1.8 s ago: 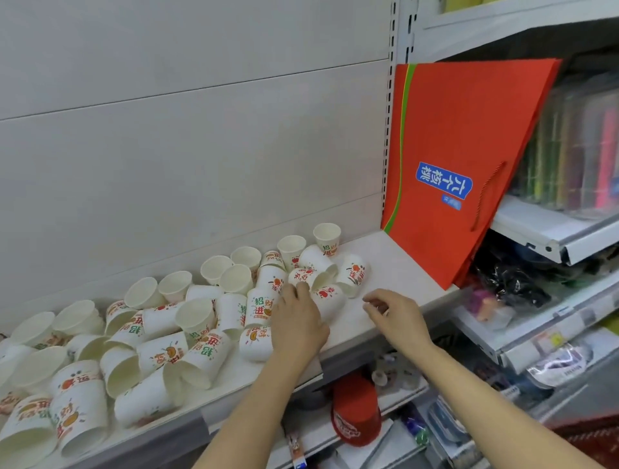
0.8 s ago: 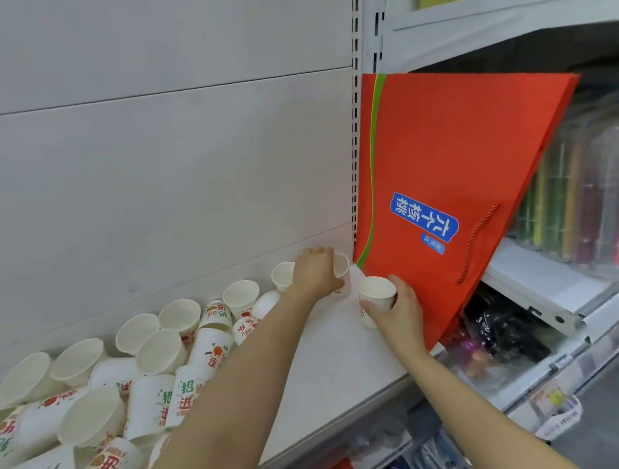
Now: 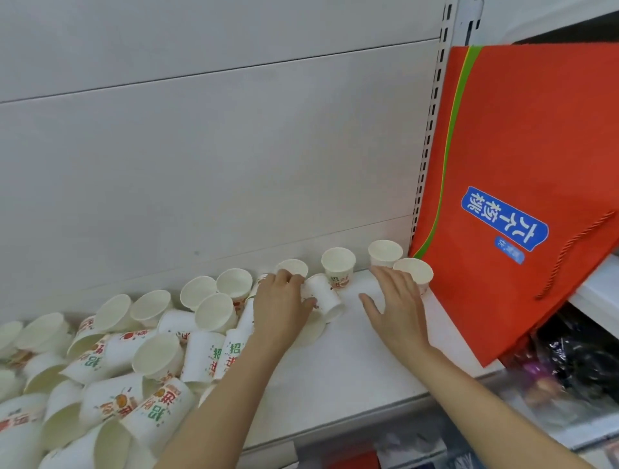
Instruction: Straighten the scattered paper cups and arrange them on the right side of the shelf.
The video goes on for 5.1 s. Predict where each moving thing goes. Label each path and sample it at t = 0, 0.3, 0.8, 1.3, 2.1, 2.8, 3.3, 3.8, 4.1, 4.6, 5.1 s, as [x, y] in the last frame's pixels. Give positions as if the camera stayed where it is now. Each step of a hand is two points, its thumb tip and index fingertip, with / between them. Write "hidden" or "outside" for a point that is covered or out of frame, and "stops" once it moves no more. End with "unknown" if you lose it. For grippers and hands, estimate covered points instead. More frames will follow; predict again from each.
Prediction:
white printed paper cup: [339, 266] [339, 266] [339, 266] [339, 266] [361, 261] stops
white printed paper cup: [291, 269] [291, 269] [291, 269] [291, 269] [291, 269] [329, 270] [323, 270] stops
white printed paper cup: [324, 295] [323, 292] [359, 304] [428, 307] [435, 306] stops
white printed paper cup: [309, 327] [312, 345] [317, 352] [383, 296] stops
white printed paper cup: [257, 317] [257, 317] [257, 317] [257, 317] [257, 317] [257, 317] [249, 311] [240, 303] [220, 303] [248, 285] [334, 307]
white printed paper cup: [265, 288] [265, 288] [265, 288] [265, 288] [265, 288] [265, 288] [265, 288] [265, 307] [265, 319] [330, 311] [380, 329]
left hand: [312, 300]/[299, 285] [329, 356]/[316, 314] [313, 369]/[330, 324] [392, 310]/[379, 274] [365, 276]/[351, 249] [323, 275]/[326, 271] [275, 322]/[254, 305] [249, 323]/[226, 280] [237, 317]/[210, 275] [268, 302]/[244, 258] [341, 327]/[323, 275]
right hand: [363, 294]/[373, 267] [317, 297]/[337, 281] [348, 315]/[367, 296] [418, 321]/[451, 284] [391, 322]/[390, 293] [394, 325]/[392, 300] [312, 313]/[299, 299] [288, 297]/[258, 284] [271, 315]/[249, 298] [316, 322]/[342, 289] [362, 341]/[396, 302]

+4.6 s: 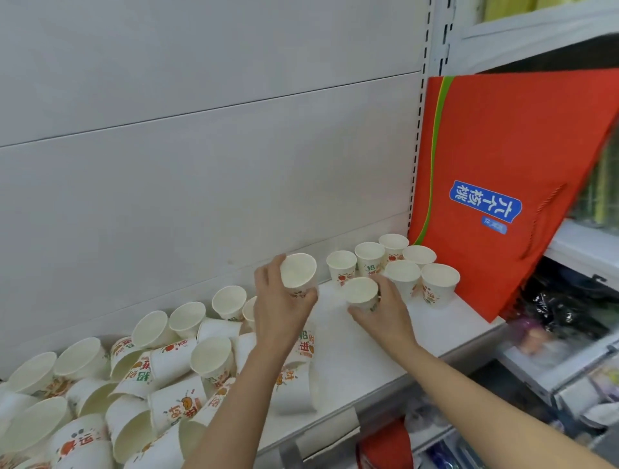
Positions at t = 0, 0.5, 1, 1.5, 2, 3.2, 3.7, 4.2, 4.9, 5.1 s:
white printed paper cup: [298, 275] [362, 291] stops
white printed paper cup: [361, 294] [404, 303] stops
white printed paper cup: hidden [285, 293] [285, 293] [282, 293] [310, 277] stops
white printed paper cup: [303, 345] [303, 345] [305, 330] [232, 316] [260, 304] [337, 303] stops
white printed paper cup: [295, 389] [295, 389] [295, 389] [295, 389] [295, 389] [366, 320] [363, 312] [372, 319] stops
white printed paper cup: hidden [262, 313] [262, 313] [262, 313] [262, 313] [262, 313] [274, 295] stops
white printed paper cup: [252, 354] [252, 354] [252, 354] [252, 354] [252, 354] [252, 354] [252, 354] [252, 354] [306, 339] [318, 335]
white printed paper cup: [213, 359] [213, 359] [213, 359] [213, 359] [213, 359] [213, 359] [213, 359] [217, 349] [224, 335] [275, 318]
left hand: [313, 289]/[287, 254] [370, 308]/[345, 267] [317, 336]/[287, 314] [252, 327]/[219, 296] [280, 319]/[252, 283] [348, 320]/[324, 279] [271, 307]/[274, 297] [251, 322]/[233, 298] [238, 349]/[223, 311] [289, 331]/[274, 295]
right hand: [350, 305]/[367, 274] [392, 315]/[413, 279] [361, 327]/[365, 299] [291, 295]/[293, 284] [326, 293]/[315, 284] [359, 343]/[367, 304] [351, 339]/[353, 300] [305, 335]/[312, 315] [294, 348]/[317, 309] [308, 348]/[332, 308]

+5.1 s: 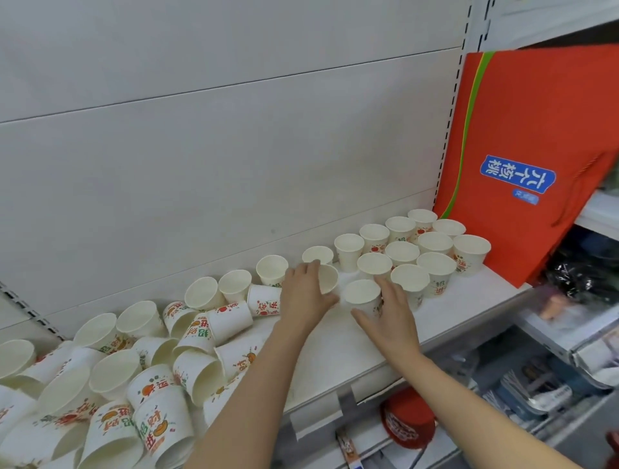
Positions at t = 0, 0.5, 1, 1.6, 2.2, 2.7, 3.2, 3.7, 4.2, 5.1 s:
white printed paper cup: [272, 270] [273, 268] [281, 266] [281, 265] [286, 266] stops
white printed paper cup: [265, 300] [273, 298] [282, 296] [282, 300] [296, 297] stops
white printed paper cup: [283, 366] [283, 366] [283, 366] [283, 366] [279, 368] [312, 330] [325, 322] [329, 316] [332, 309] [332, 309]
white printed paper cup: [235, 285] [235, 285] [235, 285] [235, 285] [235, 285] [235, 285] [249, 280] stops
white printed paper cup: hidden hidden hidden hidden [241, 316] [241, 316] [261, 314] [263, 302] stops
white printed paper cup: hidden hidden hidden hidden [241, 401] [241, 401] [241, 401] [241, 401] [241, 393] [260, 349]
white printed paper cup: hidden hidden hidden hidden [251, 353] [251, 353] [251, 353] [251, 353] [244, 352] [338, 336]
left hand: [336, 294]/[318, 262] [300, 302]/[290, 272] [277, 293]/[251, 286] [277, 297]/[277, 293] [238, 321]/[229, 299] [227, 316]/[211, 297] [257, 308]/[261, 298] [251, 338]/[238, 318] [259, 408]/[243, 361] [279, 357]/[245, 322]
right hand: [354, 309]/[376, 273] [356, 317]/[369, 283] [311, 288]/[303, 266] [307, 287]/[304, 284] [291, 362]/[269, 328] [314, 351]/[309, 305] [317, 347]/[325, 298] [320, 328]/[307, 302] [279, 356]/[262, 330] [320, 352]/[351, 309]

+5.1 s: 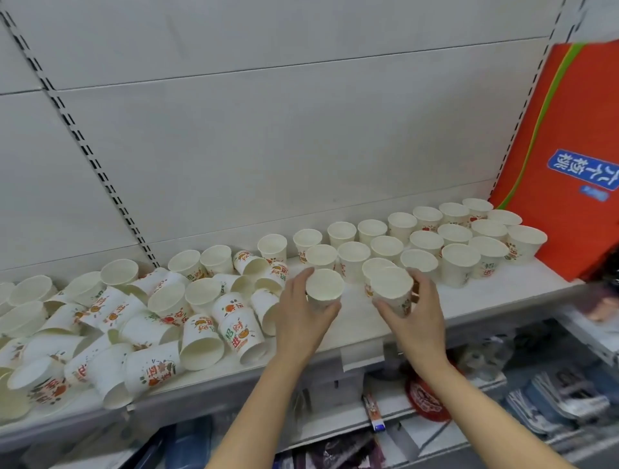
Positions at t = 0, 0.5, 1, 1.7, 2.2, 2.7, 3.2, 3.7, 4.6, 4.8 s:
white printed paper cup: [324, 289] [364, 284] [367, 291] stops
white printed paper cup: [392, 289] [453, 277] [453, 283] stops
white printed paper cup: [273, 278] [273, 278] [273, 278] [262, 283] [297, 284] [316, 286] hidden hidden [329, 289] [329, 289]
white printed paper cup: [267, 309] [267, 309] [281, 313] [259, 316] [254, 289] [291, 283] stops
left hand: [340, 298]/[312, 267] [378, 297]/[349, 265] [301, 323]/[290, 286] [251, 316]/[259, 307] [238, 271]/[247, 270] [301, 293]/[288, 271] [244, 261]/[248, 261] [239, 255]/[242, 254] [195, 298]/[195, 297] [185, 295]/[185, 290]
right hand: [375, 300]/[406, 268] [434, 283]/[471, 258] [388, 284]/[399, 258] [290, 283]/[257, 268] [294, 299]/[317, 263] [313, 302]/[313, 282] [306, 296]/[301, 281] [313, 285]/[301, 278] [222, 282]/[232, 296] [226, 281]/[233, 292]

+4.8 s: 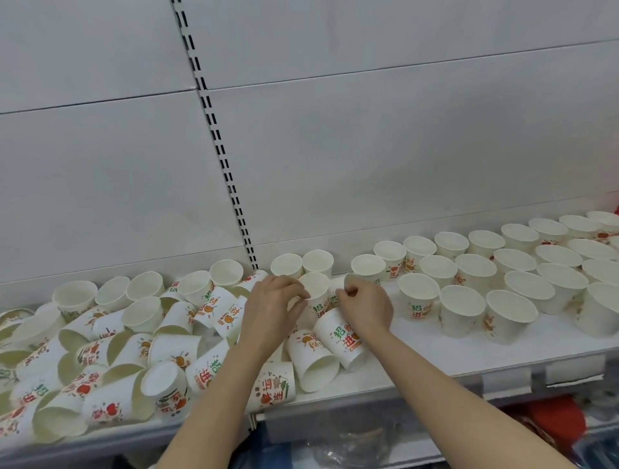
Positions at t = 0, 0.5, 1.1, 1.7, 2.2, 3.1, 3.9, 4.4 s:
white printed paper cup: [344, 288] [417, 277] [434, 313] [440, 309] [440, 309] [440, 309] hidden hidden
white printed paper cup: [314, 292] [351, 292] [381, 295] [381, 295] [381, 295] [381, 295] hidden hidden
white printed paper cup: [341, 338] [341, 338] [405, 340] [422, 340] [501, 340] [483, 325] hidden hidden
white printed paper cup: hidden hidden hidden [428, 322] [449, 344] [425, 336] [338, 321] [338, 321]
white printed paper cup: hidden hidden [289, 315] [289, 315] [289, 315] [289, 315] [305, 307] [302, 313]
white printed paper cup: [318, 263] [318, 263] [318, 263] [318, 263] [318, 263] [318, 263] [315, 264] [333, 271]
left hand: [306, 301]/[306, 296] [343, 290]/[345, 288] [392, 317]/[390, 305] [408, 334]/[407, 331] [424, 336]/[414, 337] [367, 332]/[354, 295] [305, 315]/[310, 315] [274, 292]/[277, 274]
right hand: [342, 288]/[351, 301] [416, 288]/[412, 284] [427, 334]/[427, 323] [399, 352]/[428, 302] [478, 349]/[516, 308] [427, 360]/[426, 324] [317, 267]/[313, 253] [331, 262]/[329, 259]

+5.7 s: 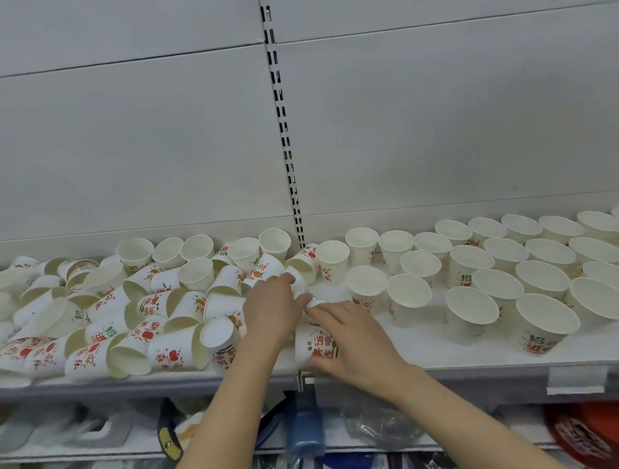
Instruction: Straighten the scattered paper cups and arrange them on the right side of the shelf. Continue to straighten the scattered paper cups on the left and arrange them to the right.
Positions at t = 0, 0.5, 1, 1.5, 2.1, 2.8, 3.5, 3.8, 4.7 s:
white printed paper cup: [316, 346] [352, 335] [399, 318] [372, 312] stops
white printed paper cup: [295, 284] [324, 289] [349, 278] [336, 276] [329, 279] stops
white printed paper cup: hidden hidden [287, 282] [307, 279] [287, 283] [286, 289] stops
white printed paper cup: [305, 263] [305, 263] [305, 263] [305, 263] [301, 256] [305, 246] [298, 248] stops
left hand: [307, 288]/[292, 274] [320, 284]/[324, 282] [356, 292]/[355, 283] [311, 290]/[301, 260] [295, 294]/[275, 278] [285, 342]/[281, 289] [250, 352]/[243, 319] [226, 339]/[241, 301] [251, 278]/[268, 246]
right hand: [307, 358]/[308, 312] [347, 350]/[353, 301] [389, 337]/[426, 308] [336, 282]/[338, 265] [315, 252]/[318, 255] [309, 234]/[315, 234] [316, 311]/[321, 310] [316, 315]/[317, 301] [329, 344]/[352, 305]

